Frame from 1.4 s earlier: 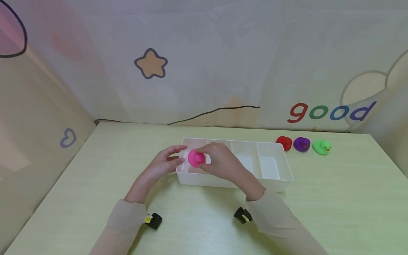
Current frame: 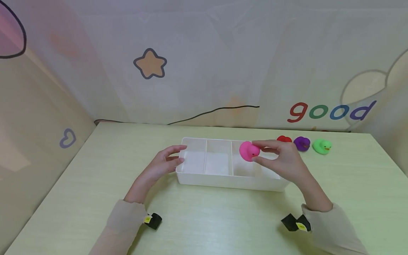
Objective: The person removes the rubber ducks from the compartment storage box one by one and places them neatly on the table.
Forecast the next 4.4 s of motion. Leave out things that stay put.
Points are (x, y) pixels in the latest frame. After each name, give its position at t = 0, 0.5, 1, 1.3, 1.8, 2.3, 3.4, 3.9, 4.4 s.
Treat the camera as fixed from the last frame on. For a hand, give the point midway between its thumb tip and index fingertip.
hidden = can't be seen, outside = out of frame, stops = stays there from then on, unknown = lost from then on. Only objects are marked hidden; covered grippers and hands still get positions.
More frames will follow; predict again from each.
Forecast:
pink rubber duck: (249, 151) (278, 153) (304, 155) (319, 155) (337, 153) (343, 149) stops
right hand: (253, 150) (279, 151) (306, 152) (317, 151) (332, 149) (335, 145) (342, 146) stops

